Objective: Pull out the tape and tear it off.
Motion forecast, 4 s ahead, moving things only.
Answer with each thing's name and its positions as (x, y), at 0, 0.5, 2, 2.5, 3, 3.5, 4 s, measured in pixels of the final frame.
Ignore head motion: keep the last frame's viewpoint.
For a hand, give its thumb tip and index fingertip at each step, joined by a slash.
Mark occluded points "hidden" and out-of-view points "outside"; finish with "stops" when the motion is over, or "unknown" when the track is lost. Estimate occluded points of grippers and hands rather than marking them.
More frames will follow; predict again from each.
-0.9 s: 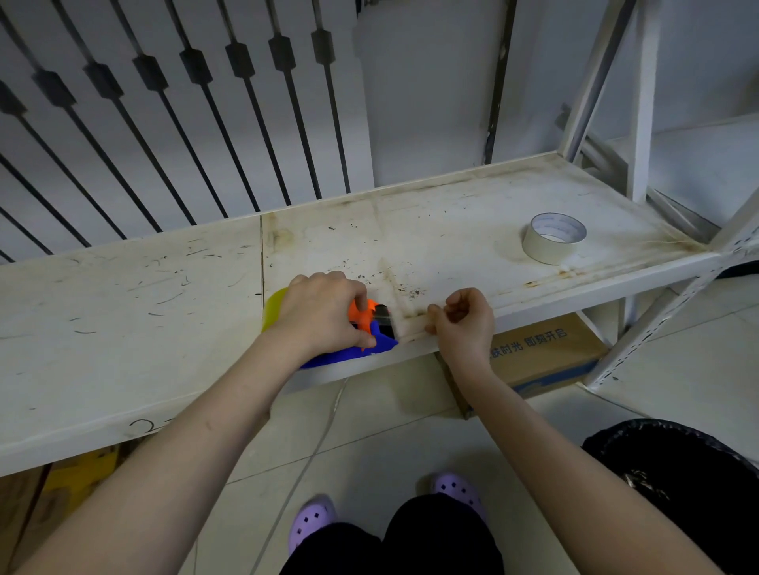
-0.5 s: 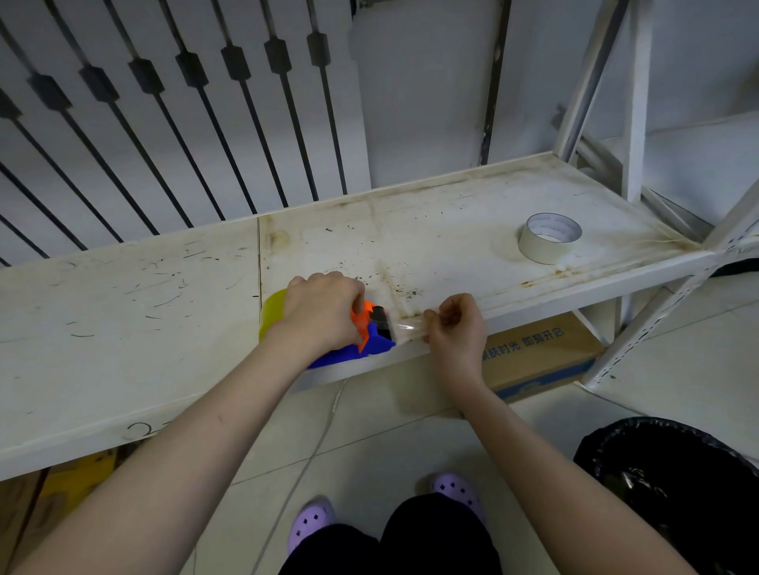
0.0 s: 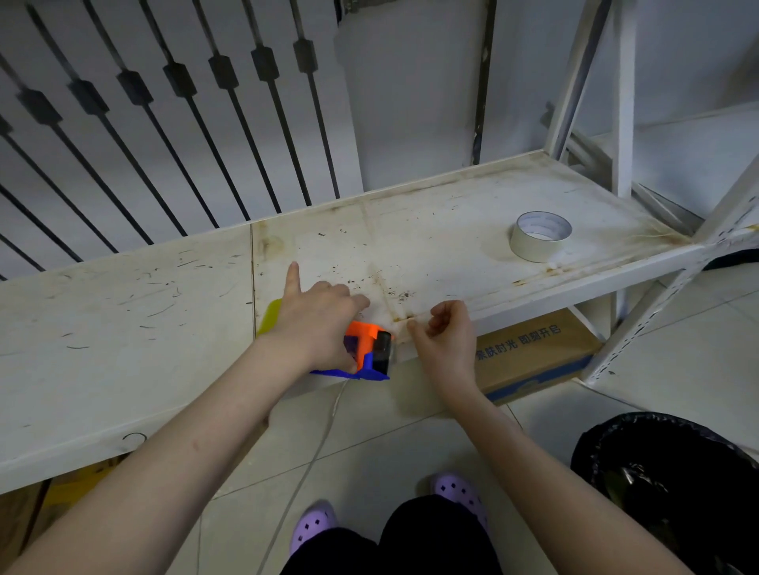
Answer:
orange and blue tape dispenser with yellowish tape roll: (330, 344) (321, 334) (326, 309) (325, 308) (311, 313) (302, 299) (436, 240)
left hand: (360, 363)/(364, 311) (383, 358)/(373, 329) (363, 315)/(329, 265) (360, 317)/(327, 267) (337, 309)/(302, 262) (272, 244)/(259, 250) (327, 260)/(317, 267)
right hand: (415, 322)/(429, 314) (425, 328)/(451, 323) (386, 247)/(414, 227) (357, 283)/(372, 281) (341, 288)/(336, 306) (288, 368)/(328, 259) (410, 287)/(470, 217)

